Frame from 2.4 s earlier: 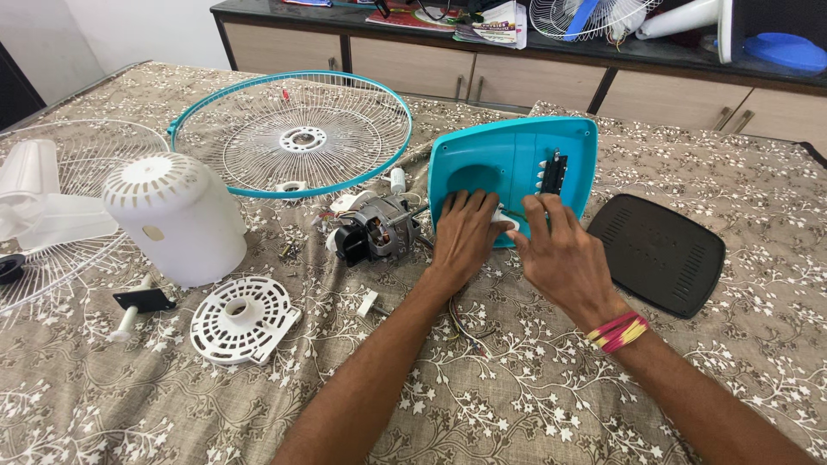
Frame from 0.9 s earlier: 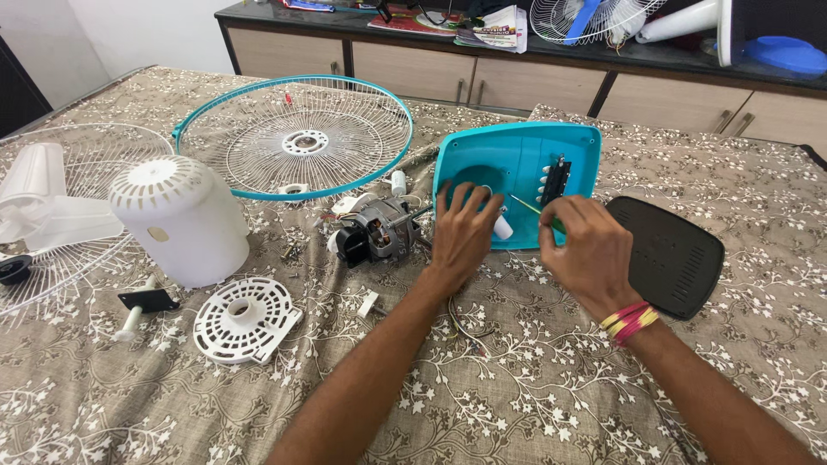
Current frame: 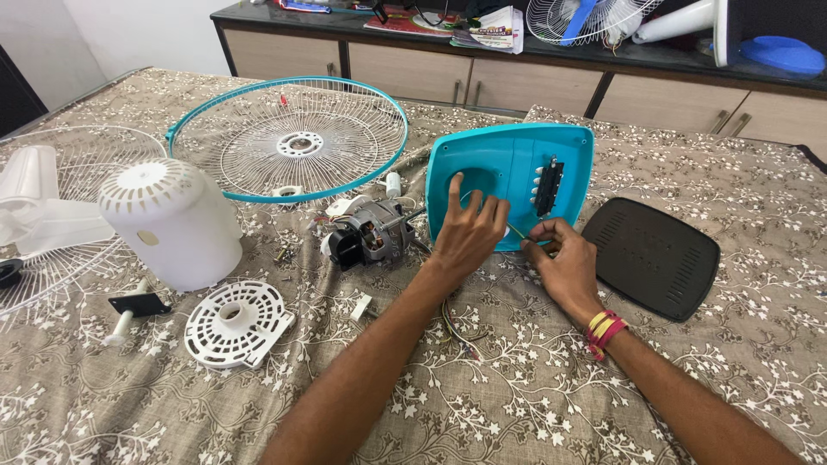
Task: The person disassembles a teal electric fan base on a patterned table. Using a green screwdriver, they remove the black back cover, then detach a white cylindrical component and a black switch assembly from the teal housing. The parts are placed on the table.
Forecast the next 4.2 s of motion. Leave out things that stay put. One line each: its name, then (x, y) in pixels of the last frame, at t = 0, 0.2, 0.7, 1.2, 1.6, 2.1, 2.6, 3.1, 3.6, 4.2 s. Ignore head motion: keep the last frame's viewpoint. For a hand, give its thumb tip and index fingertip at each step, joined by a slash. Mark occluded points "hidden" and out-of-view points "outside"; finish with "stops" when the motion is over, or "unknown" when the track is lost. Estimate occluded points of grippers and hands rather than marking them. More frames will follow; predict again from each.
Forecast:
green screwdriver: (527, 239) (530, 239) (530, 237) (531, 239) (531, 241) (530, 241) (530, 241) (530, 241) (517, 262) (506, 267)
white cylindrical capacitor with wires: (505, 231) (503, 230) (502, 231) (506, 231) (508, 230) (503, 234) (502, 231) (499, 240) (499, 240) (499, 250)
left hand: (494, 212)/(493, 209) (486, 208)/(485, 202) (490, 219)/(495, 204) (489, 214)/(493, 206) (486, 212)/(482, 216) (493, 218)/(493, 200) (487, 216)/(489, 205) (496, 210)/(489, 205) (483, 215)/(497, 202) (389, 257)/(399, 264)
right hand: (526, 243)/(534, 236) (528, 240)/(533, 237) (529, 240)/(535, 236) (531, 240)/(535, 236) (529, 242)/(535, 237) (535, 243)/(528, 230) (534, 243)/(528, 233) (534, 243)/(528, 231) (506, 264)/(508, 223) (501, 266)/(508, 242)

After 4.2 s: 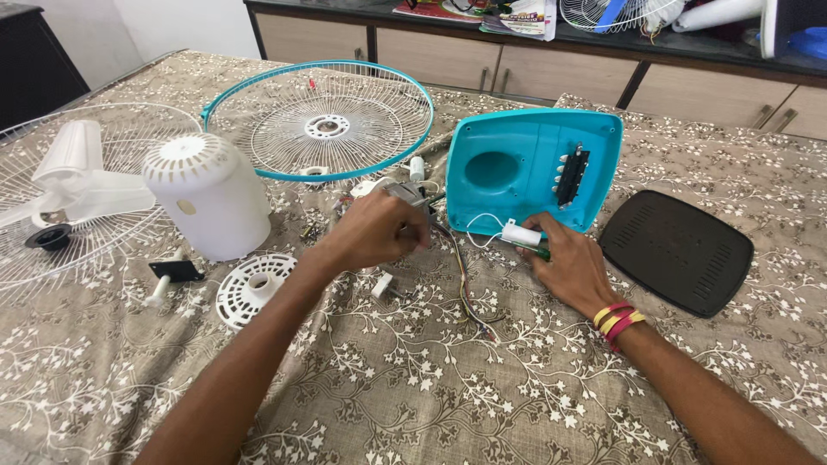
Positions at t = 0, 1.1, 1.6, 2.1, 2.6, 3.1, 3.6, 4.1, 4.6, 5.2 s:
green screwdriver: (527, 252) (504, 285) (497, 304) (467, 354) (495, 296) (629, 186) (646, 172) (640, 170) (633, 173) (628, 167)
white cylindrical capacitor with wires: (521, 235) (483, 256) (472, 275) (432, 327) stops
left hand: (411, 237)/(421, 244) (445, 212)/(448, 227) (413, 224)/(441, 186) (381, 178)/(392, 176) (404, 189)/(416, 183) (484, 205)/(495, 175) (584, 188)/(574, 125) (578, 184)/(582, 136) stops
right hand: (522, 251)/(530, 227) (477, 282)/(495, 253) (464, 297)/(483, 273) (433, 353)/(447, 327) (467, 309)/(474, 270) (617, 183)/(623, 172) (632, 170)/(633, 160) (625, 168)/(638, 159) (618, 171)/(631, 165) (614, 168)/(634, 162)

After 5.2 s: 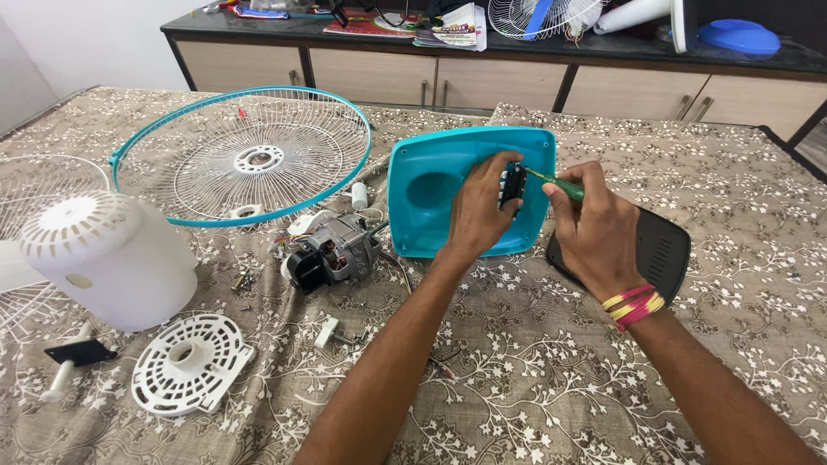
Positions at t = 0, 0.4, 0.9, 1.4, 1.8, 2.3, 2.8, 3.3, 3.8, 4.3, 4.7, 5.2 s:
green screwdriver: (560, 185) (553, 187) (554, 183) (552, 185) (550, 180) (549, 182) (544, 181) (521, 172) stops
left hand: (520, 204)/(518, 157) (516, 205)/(514, 160) (511, 195)/(515, 157) (505, 195)/(513, 153) (504, 187)/(512, 153) (479, 154)/(494, 115) (513, 161)/(481, 131) (503, 152)/(479, 131) (509, 156)/(477, 133) (507, 156)/(477, 136) stops
right hand: (546, 187)/(565, 180) (540, 187)/(550, 182) (538, 182)/(557, 166) (537, 186)/(543, 178) (543, 186)/(542, 174) (538, 186)/(535, 168) (536, 182)/(533, 169) (540, 194)/(522, 167) (519, 195)/(541, 166) (530, 184)/(529, 167) (522, 190)/(531, 151) (537, 195)/(520, 180)

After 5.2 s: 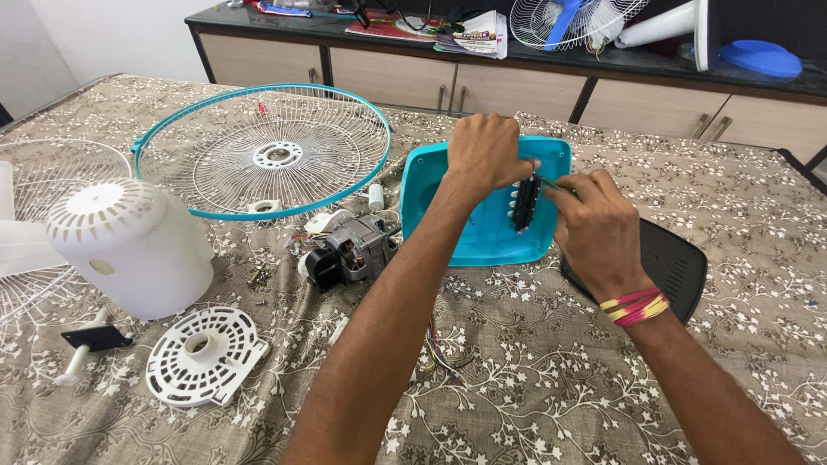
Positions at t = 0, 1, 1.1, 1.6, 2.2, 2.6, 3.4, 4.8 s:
green screwdriver: (554, 186) (562, 188) (563, 190) (560, 187) (559, 184) (566, 193) (580, 179) (542, 183)
left hand: (534, 168)/(502, 149) (537, 171)/(503, 154) (539, 171)/(503, 153) (538, 173)/(501, 159) (537, 174)/(500, 163) (538, 173)/(501, 160) (537, 172)/(502, 155) (550, 144)/(501, 157)
right hand: (566, 207)/(549, 191) (566, 197)/(563, 185) (567, 197)/(565, 183) (561, 191)/(570, 188) (559, 182)/(570, 176) (557, 200)/(563, 183) (543, 191)/(561, 185) (534, 185)/(542, 180)

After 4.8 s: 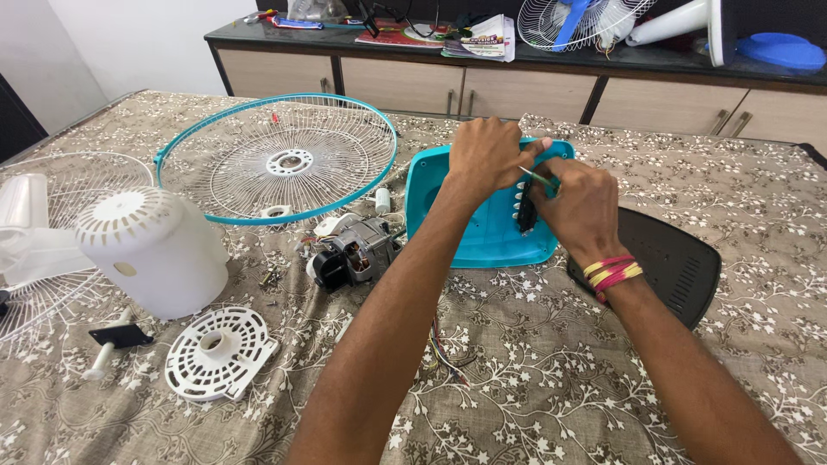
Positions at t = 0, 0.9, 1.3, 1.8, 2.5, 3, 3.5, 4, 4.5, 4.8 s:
green screwdriver: (545, 182) (548, 185) (541, 242) (552, 273) (557, 240) (551, 244) (547, 241) stops
left hand: (552, 143)/(504, 157) (551, 143)/(507, 156) (554, 143)/(507, 157) (547, 160)/(502, 159) (536, 199)/(496, 167) stops
right hand: (537, 184)/(545, 179) (541, 183)/(542, 172) (524, 265)/(515, 259) (521, 303)/(517, 282) (564, 246)/(554, 238) (556, 252)/(551, 237) stops

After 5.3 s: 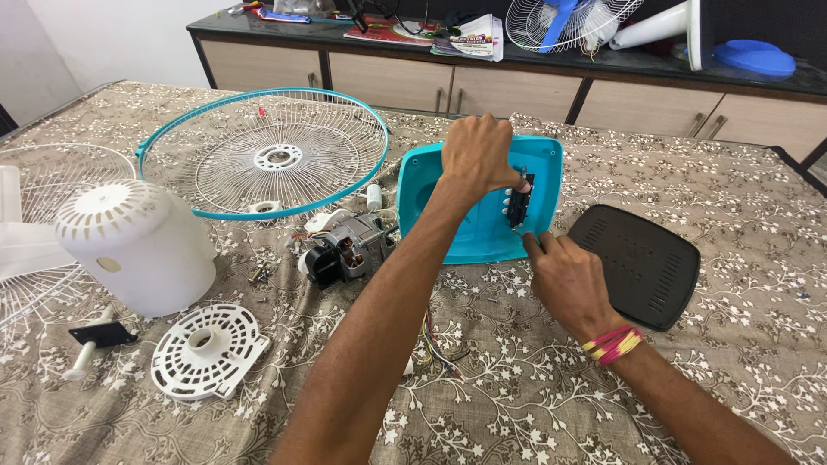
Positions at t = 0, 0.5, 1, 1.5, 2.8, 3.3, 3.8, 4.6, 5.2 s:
green screwdriver: (522, 235) (528, 237) (527, 234) (524, 233) (527, 235) (527, 233) (537, 250) (524, 296) (524, 296)
right hand: (546, 261)/(531, 233) (524, 250)/(546, 242) (548, 252)/(535, 239) (532, 246)/(534, 237) (537, 238)/(545, 234) (531, 244)/(533, 227) (558, 257)/(545, 244) (508, 232)/(519, 234) (510, 237)/(519, 230)

